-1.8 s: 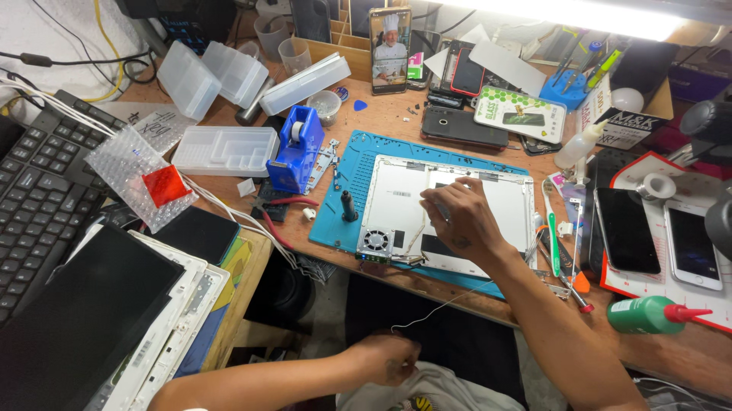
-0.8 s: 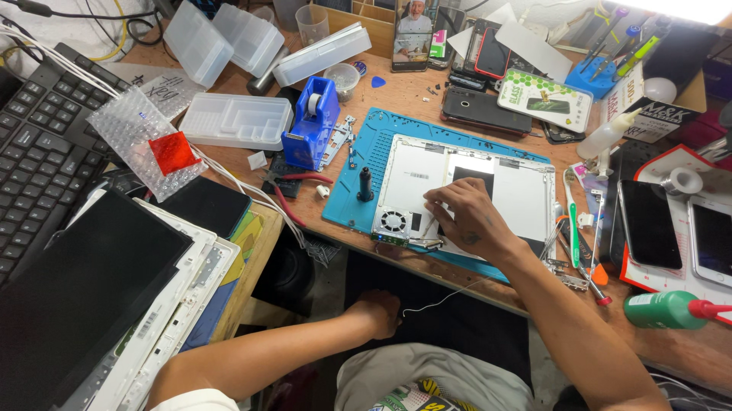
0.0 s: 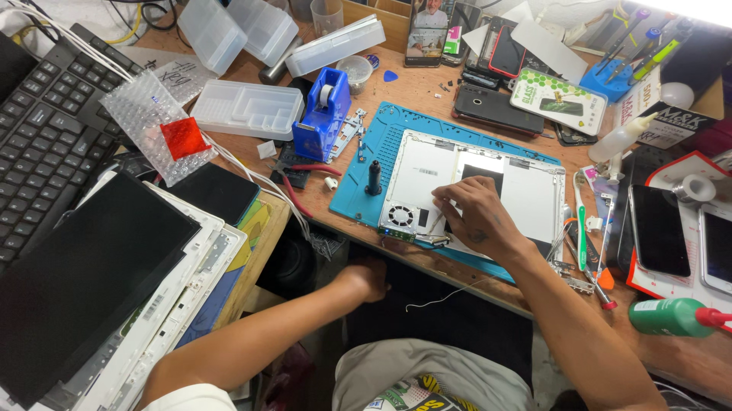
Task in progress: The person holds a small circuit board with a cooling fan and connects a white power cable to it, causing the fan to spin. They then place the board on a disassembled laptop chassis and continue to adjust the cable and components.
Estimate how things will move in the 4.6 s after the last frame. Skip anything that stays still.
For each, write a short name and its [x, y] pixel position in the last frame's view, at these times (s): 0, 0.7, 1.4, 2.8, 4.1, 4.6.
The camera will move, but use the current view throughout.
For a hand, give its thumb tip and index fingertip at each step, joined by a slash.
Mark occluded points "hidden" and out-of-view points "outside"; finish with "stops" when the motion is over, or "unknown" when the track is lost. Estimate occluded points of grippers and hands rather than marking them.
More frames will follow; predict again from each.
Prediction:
left hand: [394, 289]/[380, 281] [368, 185]/[358, 193] [358, 190]/[348, 191] [312, 162]/[319, 159] [334, 177]/[322, 173] [363, 195]/[360, 192]

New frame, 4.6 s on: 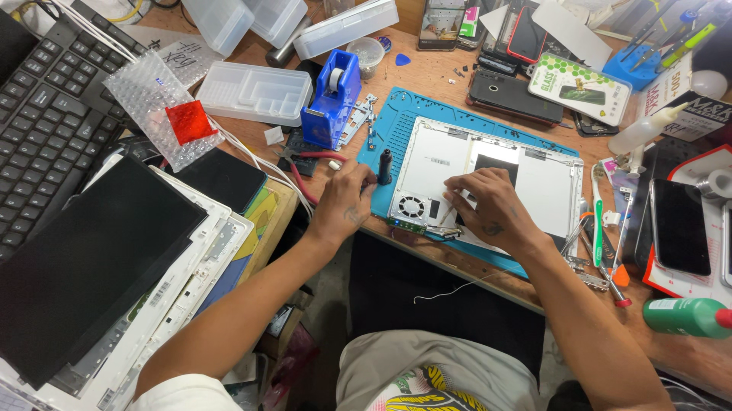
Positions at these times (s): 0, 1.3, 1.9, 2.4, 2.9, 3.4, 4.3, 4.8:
right hand: [448, 196]/[448, 189] [422, 242]/[426, 193] [425, 223]/[427, 193] [429, 216]/[428, 193] stops

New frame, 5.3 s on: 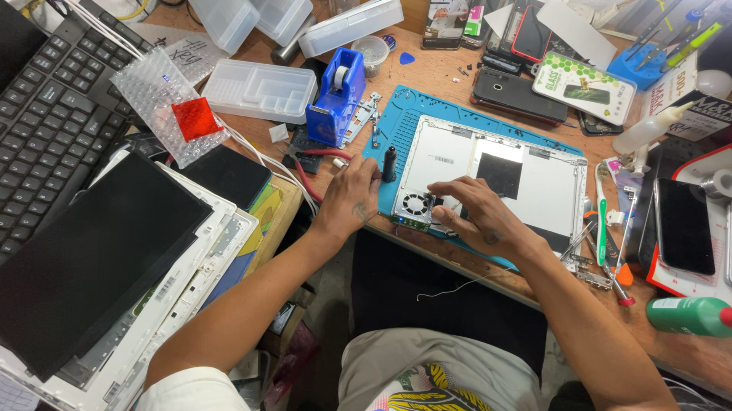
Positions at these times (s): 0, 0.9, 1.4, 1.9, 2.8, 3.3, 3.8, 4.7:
right hand: [433, 212]/[431, 193] [433, 212]/[431, 194] [455, 179]/[449, 183] [526, 136]/[524, 183] [499, 169]/[527, 207] [490, 175]/[515, 210] [487, 181]/[513, 213] [487, 172]/[500, 201]

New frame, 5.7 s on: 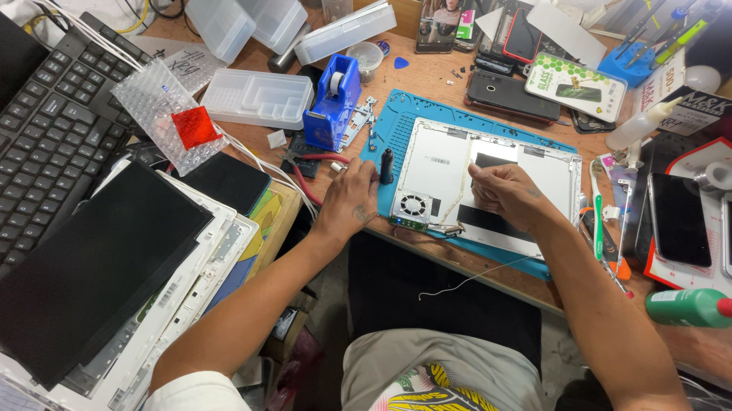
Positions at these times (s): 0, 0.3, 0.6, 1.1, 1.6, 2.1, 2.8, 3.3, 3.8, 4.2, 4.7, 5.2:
right hand: [470, 159]/[495, 190] [464, 167]/[487, 198] [462, 172]/[485, 201] [463, 180]/[486, 207] [461, 185]/[479, 210] [458, 184]/[474, 210] stops

